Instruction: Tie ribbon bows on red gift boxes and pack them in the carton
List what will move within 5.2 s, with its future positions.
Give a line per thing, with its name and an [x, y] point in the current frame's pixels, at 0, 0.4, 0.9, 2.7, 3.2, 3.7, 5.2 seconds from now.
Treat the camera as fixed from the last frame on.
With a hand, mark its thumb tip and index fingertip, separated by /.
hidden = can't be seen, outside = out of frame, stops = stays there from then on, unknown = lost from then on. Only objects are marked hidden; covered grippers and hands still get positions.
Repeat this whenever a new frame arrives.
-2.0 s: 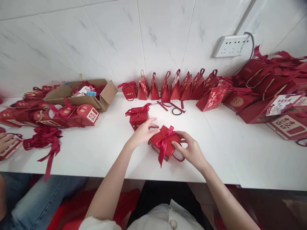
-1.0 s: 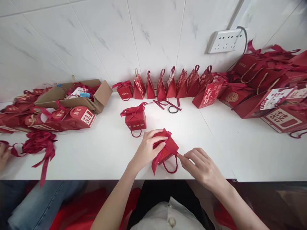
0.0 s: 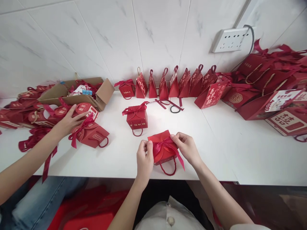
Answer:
red gift box with ribbon bow: [163, 147] [163, 147] [162, 147] [239, 124] [257, 134] outside hidden
left hand: [151, 140]/[151, 150] [150, 142]/[150, 151] [145, 140]/[144, 148] unknown
right hand: [170, 134]/[176, 144] [172, 134]/[179, 145] [182, 136]/[180, 149] [270, 138]/[228, 117] [247, 153]/[279, 120] [256, 166]/outside unknown

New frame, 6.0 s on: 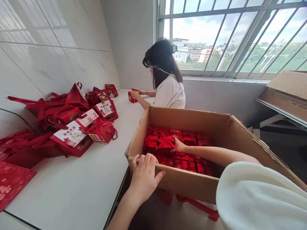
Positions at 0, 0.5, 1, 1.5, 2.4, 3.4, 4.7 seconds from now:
red gift box with ribbon bow: [166, 146] [160, 152] hidden hidden hidden hidden hidden
left hand: [161, 169]/[157, 166] [163, 170]/[160, 161] outside unknown
right hand: [168, 152]/[170, 137] [173, 138]/[174, 137] [133, 211]/[134, 202] unknown

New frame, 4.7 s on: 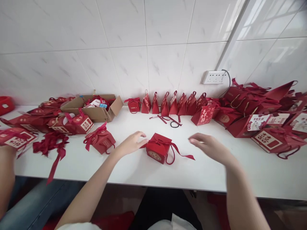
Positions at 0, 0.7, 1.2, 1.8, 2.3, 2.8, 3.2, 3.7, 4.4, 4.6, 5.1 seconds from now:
red gift box with ribbon bow: [159, 148] [160, 153] [161, 154] [160, 156] stops
left hand: [145, 138]/[144, 138] [150, 147]/[145, 158] [150, 150]/[145, 160] [153, 154]/[150, 159] [155, 153]/[150, 158] [159, 140]/[161, 145] [163, 140]/[162, 141] [157, 149]/[156, 153] [158, 145]/[159, 155] stops
right hand: [191, 142]/[190, 145] [170, 150]/[175, 155] [174, 150]/[181, 158] [162, 147]/[157, 148] [161, 147]/[158, 147] [163, 149]/[162, 147] [160, 148]/[165, 147] [160, 146]/[166, 147] [164, 146]/[162, 148] [164, 146]/[163, 146] [165, 150]/[163, 152]

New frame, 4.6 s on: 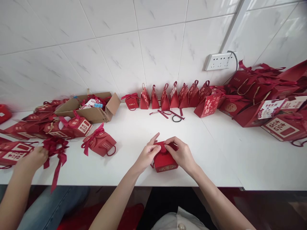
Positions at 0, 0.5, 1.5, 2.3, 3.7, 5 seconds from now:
left hand: [161, 145]/[164, 155] [160, 146]/[163, 155] [157, 146]/[159, 157] [157, 158]/[157, 159] [158, 162]/[168, 151] [158, 160]/[156, 164]
right hand: [167, 145]/[167, 145] [168, 150]/[166, 151] [172, 149]/[167, 152] [182, 147]/[183, 157] [167, 133]/[168, 132] [171, 155]/[171, 154]

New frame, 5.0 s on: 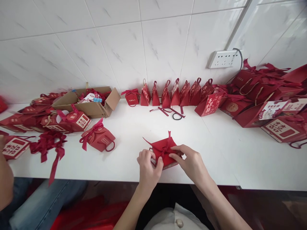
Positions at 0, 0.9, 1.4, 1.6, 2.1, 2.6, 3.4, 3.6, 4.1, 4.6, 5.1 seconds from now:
red gift box with ribbon bow: [166, 153] [167, 154] [168, 153] [168, 153] [168, 154] [168, 152] [167, 159] [166, 159] [167, 160] stops
left hand: [157, 157]/[155, 161] [157, 153]/[153, 163] [156, 153]/[153, 161] [156, 153]/[152, 161] [155, 152]/[152, 161] [159, 153]/[156, 145] [162, 155]/[166, 152] [164, 157]/[170, 152] [164, 160]/[173, 157] [166, 161]/[170, 149] [156, 154]/[149, 163]
right hand: [171, 153]/[170, 151] [179, 148]/[179, 150] [181, 149]/[183, 149] [182, 148]/[184, 148] [182, 147]/[186, 147] [187, 143]/[177, 141] [175, 148]/[180, 158] [174, 154]/[183, 162] [177, 160]/[185, 167] [182, 164]/[189, 168] [166, 142]/[176, 149]

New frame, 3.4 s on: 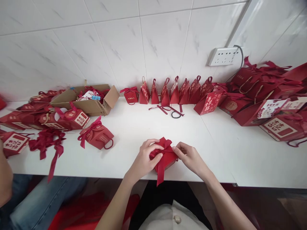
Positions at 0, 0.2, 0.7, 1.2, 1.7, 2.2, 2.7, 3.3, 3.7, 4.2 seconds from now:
left hand: [160, 153]/[164, 150] [161, 155]/[167, 150] [162, 157]/[171, 155] [163, 159]/[167, 147] [154, 152]/[147, 160] [151, 157]/[155, 151] [155, 152]/[157, 154] [154, 150]/[155, 150] [153, 153]/[152, 152] [150, 152]/[150, 157]
right hand: [173, 146]/[177, 155] [172, 152]/[180, 159] [175, 158]/[182, 165] [179, 161]/[186, 165] [164, 140]/[174, 147] [175, 151]/[179, 158] [175, 149]/[179, 157] [174, 149]/[178, 157] [173, 150]/[177, 158] [171, 147]/[176, 156]

